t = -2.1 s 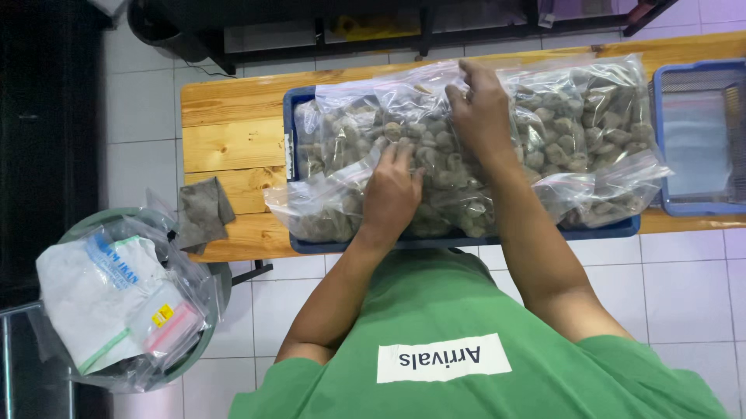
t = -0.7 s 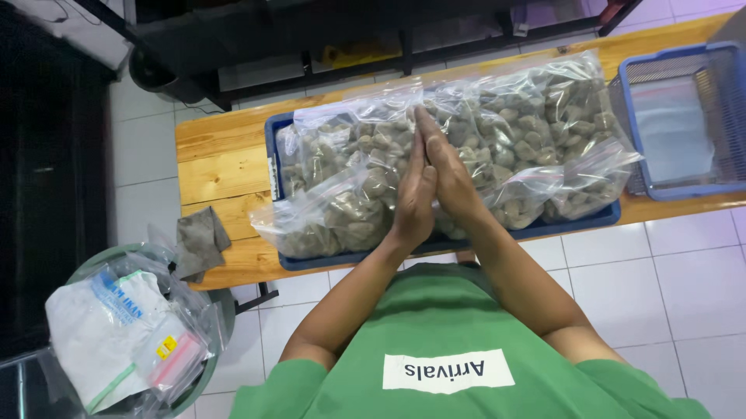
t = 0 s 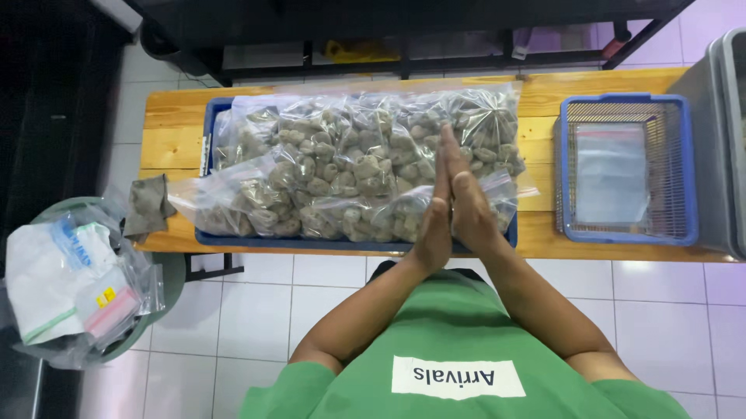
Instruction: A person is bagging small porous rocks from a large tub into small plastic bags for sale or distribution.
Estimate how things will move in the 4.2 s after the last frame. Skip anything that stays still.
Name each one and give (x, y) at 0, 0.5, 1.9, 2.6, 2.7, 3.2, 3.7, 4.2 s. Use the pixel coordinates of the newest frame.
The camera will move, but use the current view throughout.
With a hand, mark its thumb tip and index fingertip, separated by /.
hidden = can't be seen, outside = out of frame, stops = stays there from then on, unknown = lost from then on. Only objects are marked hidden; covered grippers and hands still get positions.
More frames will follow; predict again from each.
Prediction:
clear plastic zip bag: (612, 175) (612, 175) (606, 166) (695, 161) (673, 162) (678, 162) (700, 181) (692, 190)
left hand: (442, 199)/(447, 145) (529, 225)/(536, 172) (607, 217)/(612, 192) (704, 161)/(703, 166) (677, 159)/(703, 142) (623, 171)/(623, 163) (712, 178)/(708, 172) (712, 180)/(706, 184)
right hand: (475, 169)/(453, 125) (563, 207)/(528, 159) outside/(711, 160) outside/(736, 148) outside/(721, 147) outside (722, 180)/(716, 175) (703, 191)/(704, 185)

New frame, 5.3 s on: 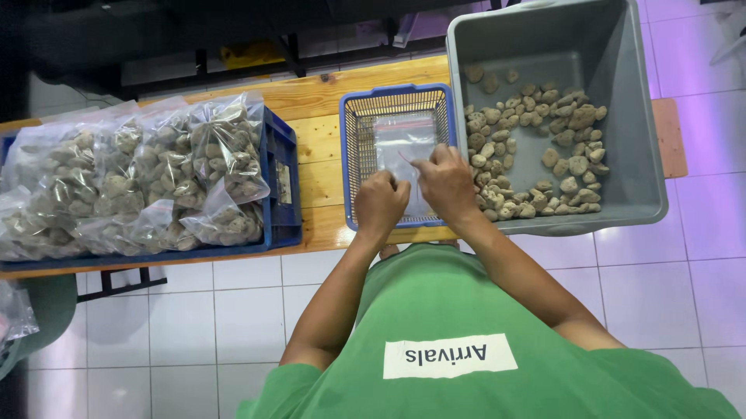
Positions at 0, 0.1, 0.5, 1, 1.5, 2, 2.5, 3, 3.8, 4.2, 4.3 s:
clear plastic zip bag: (408, 170) (407, 167) (406, 165) (418, 181) (538, 150) (573, 158) (543, 150) (549, 149) (553, 142) (555, 151) (553, 152)
handful of porous rocks: hidden hidden hidden hidden hidden hidden (574, 112) (591, 115) hidden hidden hidden
left hand: (399, 184)/(394, 192) (404, 184)/(400, 190) (396, 181)/(391, 187) (416, 201)/(420, 169) (532, 196)/(553, 125) (582, 171)/(566, 115) (552, 161)/(529, 115) (553, 163)/(530, 115) (569, 155)/(525, 103) (568, 167)/(534, 112) (569, 166)/(536, 111)
right hand: (423, 169)/(416, 170) (413, 165)/(407, 161) (418, 179)/(414, 180) (433, 206)/(418, 166) (564, 195)/(552, 157) (587, 141)/(587, 129) (575, 131)/(579, 114) (596, 125)/(589, 101) (562, 163)/(568, 151) (597, 126)/(598, 108) (593, 137)/(596, 113)

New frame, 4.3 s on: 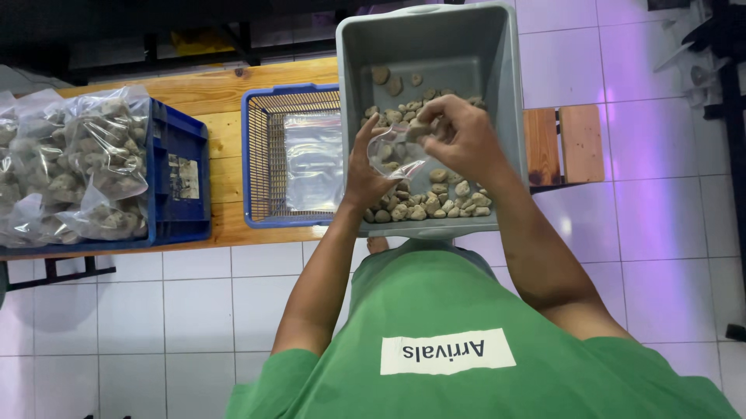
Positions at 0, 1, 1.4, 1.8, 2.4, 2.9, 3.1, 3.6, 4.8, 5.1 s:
clear plastic zip bag: (397, 155) (401, 156) (390, 157) (393, 159) (369, 140) (362, 134) (359, 139) (362, 156) (393, 152) (391, 149)
large gray plastic tub: (430, 121) (430, 121) (430, 121) (430, 121) (430, 121) (429, 120) (429, 112) (438, 103) (431, 113) (429, 115)
handful of porous rocks: hidden (454, 146) (401, 155) hidden hidden hidden hidden hidden hidden hidden
left hand: (416, 169)/(377, 115) (404, 173)/(375, 122) (409, 170)/(383, 123) (418, 180)/(384, 118) (377, 142)/(363, 140) (369, 139)/(353, 138) (371, 140)/(357, 142) (376, 159)/(360, 159) (404, 161)/(385, 150) (413, 176)/(391, 123)
right hand: (424, 142)/(422, 119) (455, 155)/(463, 147) (402, 160)/(410, 148) (398, 174)/(387, 146) (483, 110)/(505, 81) (507, 120)/(517, 125) (519, 116)/(525, 117) (525, 125)/(534, 119) (478, 113)/(483, 100) (392, 175)/(387, 158)

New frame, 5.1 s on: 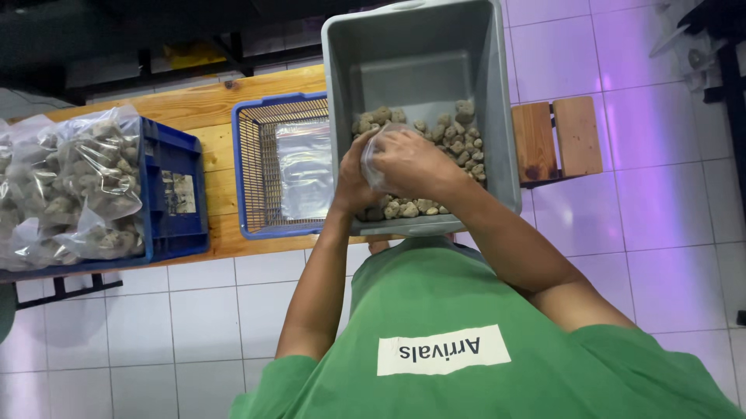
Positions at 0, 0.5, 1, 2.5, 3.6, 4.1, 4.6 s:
clear plastic zip bag: (379, 157) (381, 147) (392, 154) (410, 146) (400, 141) (404, 131) (401, 133)
left hand: (403, 183)/(378, 131) (395, 161)/(368, 123) (405, 168)/(379, 130) (420, 168)/(387, 116) (426, 175)/(389, 100) (420, 159)/(392, 101) (419, 161)/(388, 101)
right hand: (382, 183)/(376, 165) (434, 115)/(437, 109) (437, 146)/(438, 141) (461, 110)/(458, 103) (412, 151)/(394, 147) (452, 57)/(444, 55) (459, 109)/(456, 107)

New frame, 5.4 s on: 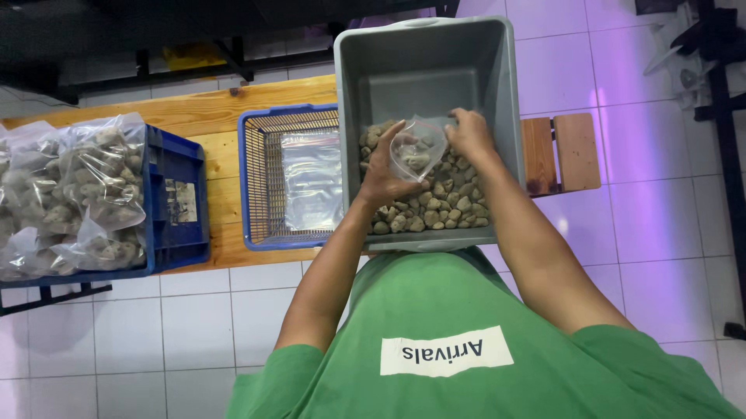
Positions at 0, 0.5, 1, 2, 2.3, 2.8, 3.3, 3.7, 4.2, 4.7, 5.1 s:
clear plastic zip bag: (418, 148) (418, 151) (417, 153) (418, 156) (414, 155) (413, 156) (403, 162) (406, 166) (408, 159) (404, 154) (402, 152)
handful of porous rocks: hidden (453, 112) (451, 128) (470, 112) (461, 116) (443, 122) hidden hidden hidden hidden hidden
left hand: (431, 184)/(404, 121) (431, 186)/(403, 121) (432, 187)/(404, 121) (432, 183)/(403, 122) (431, 185)/(401, 122) (430, 185)/(400, 122) (428, 183)/(397, 119) (429, 181)/(400, 117) (424, 176)/(397, 123) (423, 176)/(391, 120) (419, 170)/(385, 112)
right hand: (448, 126)/(450, 114) (451, 118)/(453, 95) (445, 136)/(442, 127) (456, 109)/(453, 102) (433, 168)/(442, 162) (433, 141)/(443, 120) (413, 179)/(394, 154) (397, 150)/(396, 141) (443, 166)/(448, 149) (438, 111)/(437, 103) (417, 152)/(427, 143)

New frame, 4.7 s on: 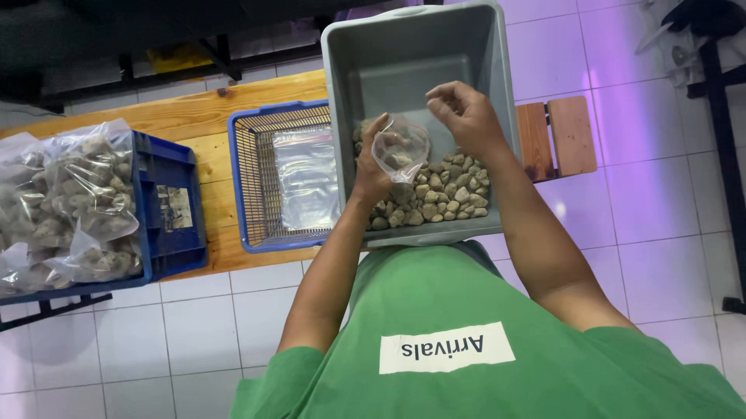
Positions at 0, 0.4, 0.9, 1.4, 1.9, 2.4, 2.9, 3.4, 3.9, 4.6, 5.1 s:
handful of porous rocks: (452, 107) (447, 104) (440, 100) (434, 117) (436, 107) (437, 106) (439, 105) (441, 103) (445, 102) (451, 101) hidden
right hand: (432, 103)/(430, 95) (412, 145)/(421, 136) (441, 102)/(444, 81) (426, 120)/(425, 115) (428, 114)/(438, 105) (449, 85)/(449, 85) (452, 142)/(452, 132) (422, 101)/(419, 88) (434, 154)/(431, 148) (432, 99)/(431, 92) (427, 157)/(428, 147)

